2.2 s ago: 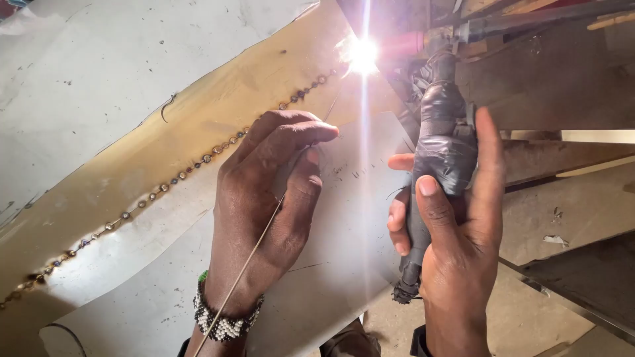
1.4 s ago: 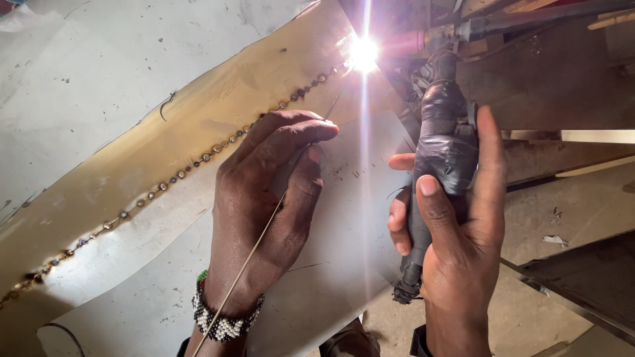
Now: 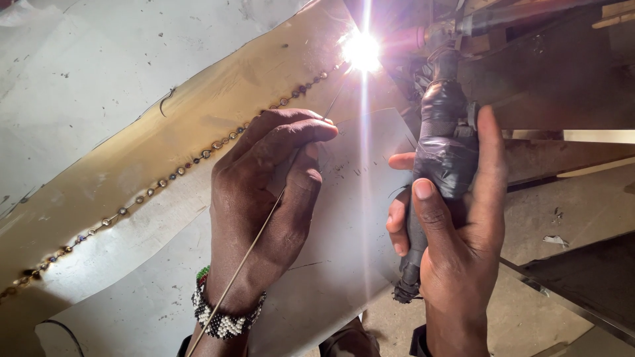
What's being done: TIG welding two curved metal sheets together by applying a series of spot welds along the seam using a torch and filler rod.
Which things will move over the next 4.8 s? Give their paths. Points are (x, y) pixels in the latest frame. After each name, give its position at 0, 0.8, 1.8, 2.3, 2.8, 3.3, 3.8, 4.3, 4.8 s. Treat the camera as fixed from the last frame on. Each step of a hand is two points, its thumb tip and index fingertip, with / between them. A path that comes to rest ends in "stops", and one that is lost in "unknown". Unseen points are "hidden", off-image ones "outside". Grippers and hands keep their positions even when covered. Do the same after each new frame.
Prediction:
black taped TIG torch with pink nozzle: (444, 143) (440, 142) (438, 141) (453, 139) (479, 132) (507, 125) (500, 116) stops
thin metal filler rod: (274, 207) (273, 208) (268, 209) (268, 209) (258, 214) (263, 213) (268, 205) stops
left hand: (310, 155)/(337, 140) (303, 164)/(333, 143) (296, 161)/(328, 144) (294, 156)/(326, 145) (285, 162)/(311, 165) (285, 164)/(313, 164) (286, 156)/(315, 161) (284, 162)/(315, 159) (287, 163)/(320, 157)
right hand: (426, 180)/(490, 112) (421, 180)/(483, 114) (420, 181)/(480, 112) (438, 181)/(506, 103) (628, 149)/(556, 139) (501, 147)/(540, 34) (492, 136)/(519, 40) (493, 133)/(522, 40) (495, 137)/(528, 38)

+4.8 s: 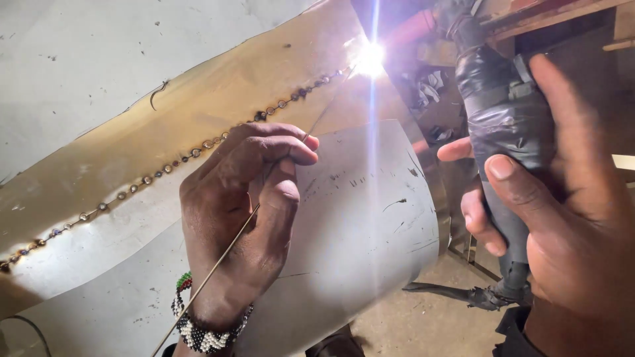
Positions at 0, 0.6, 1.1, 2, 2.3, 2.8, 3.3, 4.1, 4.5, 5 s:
black taped TIG torch with pink nozzle: (507, 136) (502, 138) (500, 139) (493, 139) (494, 140) (493, 140) stops
left hand: (276, 172)/(312, 168) (292, 159)/(322, 155) (286, 170)/(323, 162) (294, 171)/(320, 159) (290, 172)/(322, 161) (287, 170)/(321, 160) (286, 171)/(321, 158) (284, 171)/(320, 159) (282, 175)/(318, 162) (278, 177)/(315, 165)
right hand: (499, 161)/(541, 59) (491, 165)/(541, 59) (490, 167)/(532, 65) (483, 168)/(526, 64) (485, 173)/(526, 67) (484, 172)/(525, 65) (481, 172)/(522, 66) (481, 173)/(524, 68) (479, 175)/(521, 67) (475, 177)/(519, 72)

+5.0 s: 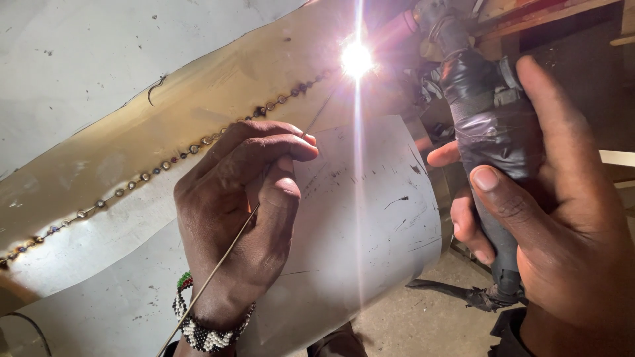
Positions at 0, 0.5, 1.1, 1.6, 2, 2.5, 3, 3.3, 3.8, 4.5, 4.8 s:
left hand: (278, 173)/(315, 161) (281, 175)/(317, 157) (280, 177)/(316, 159) (275, 173)/(312, 161) (276, 174)/(310, 160) (276, 179)/(310, 165) (271, 176)/(305, 167) stops

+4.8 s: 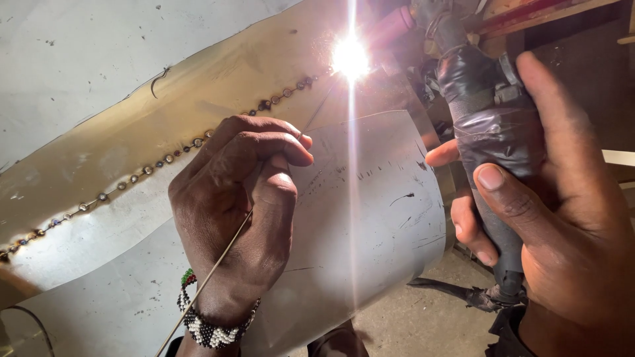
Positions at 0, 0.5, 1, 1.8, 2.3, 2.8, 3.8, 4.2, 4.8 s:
black taped TIG torch with pink nozzle: (497, 136) (497, 139) (495, 140) (492, 142) (487, 143) (487, 143) (485, 147) stops
thin metal filler rod: (249, 214) (249, 215) (248, 216) (242, 220) (238, 221) (239, 221) (239, 224) stops
left hand: (273, 178)/(309, 169) (272, 182)/(307, 167) (272, 179)/(307, 170) (267, 185)/(299, 175) (260, 184)/(296, 176) (265, 184)/(297, 174) (264, 185)/(299, 178) (262, 184)/(295, 180) (258, 183)/(293, 181)
right hand: (490, 167)/(528, 54) (488, 172)/(528, 58) (488, 175)/(526, 61) (485, 176)/(523, 63) (479, 180)/(515, 64) (480, 177)/(518, 64) (480, 184)/(515, 71) (477, 182)/(515, 71) (474, 185)/(512, 68)

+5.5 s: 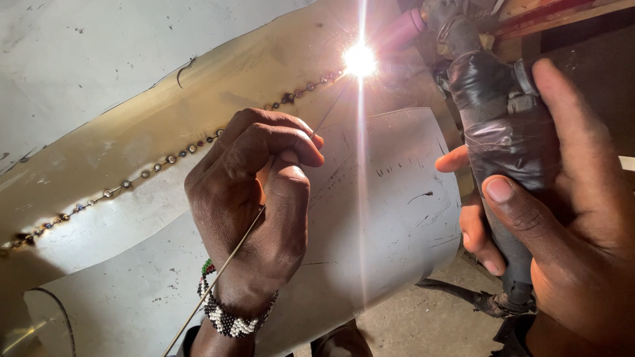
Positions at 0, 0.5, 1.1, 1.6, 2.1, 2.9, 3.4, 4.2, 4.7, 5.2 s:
black taped TIG torch with pink nozzle: (508, 144) (507, 145) (506, 151) (504, 149) (501, 149) (500, 150) (499, 150) (497, 151) (495, 151) (492, 152)
thin metal filler rod: (260, 212) (255, 214) (253, 217) (253, 216) (251, 216) (250, 218) (248, 218) (244, 221) stops
left hand: (286, 177)/(319, 172) (279, 169)/(310, 173) (277, 170)/(306, 178) (276, 172)/(305, 179) (276, 175)/(304, 176) (276, 171)/(305, 180) (269, 171)/(302, 180) (269, 175)/(298, 183) stops
right hand: (499, 183)/(544, 63) (500, 182)/(541, 66) (498, 190)/(542, 69) (497, 185)/(537, 70) (495, 185)/(536, 68) (495, 188)/(536, 72) (494, 186)/(535, 70) (493, 190)/(533, 73) stops

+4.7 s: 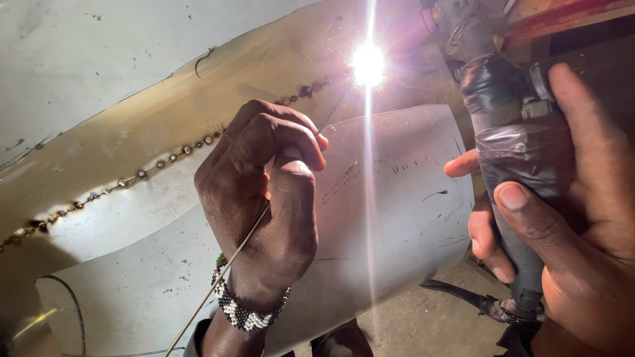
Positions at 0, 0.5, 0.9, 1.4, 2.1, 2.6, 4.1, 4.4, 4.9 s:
black taped TIG torch with pink nozzle: (520, 149) (517, 150) (516, 151) (514, 152) (512, 154) (511, 154) (504, 155) stops
thin metal filler rod: (264, 213) (262, 213) (261, 214) (260, 215) (257, 216) (258, 217) (254, 219) stops
left hand: (288, 166)/(315, 178) (287, 171)/(316, 179) (289, 169)/(315, 181) (287, 169)/(313, 179) (284, 175)/(310, 180) (283, 173)/(312, 180) (278, 177)/(304, 183) stops
right hand: (516, 187)/(561, 71) (514, 189)/(560, 71) (511, 190)/(556, 73) (510, 191)/(554, 75) (508, 194)/(556, 76) (505, 195)/(551, 78) (496, 197)/(545, 77) stops

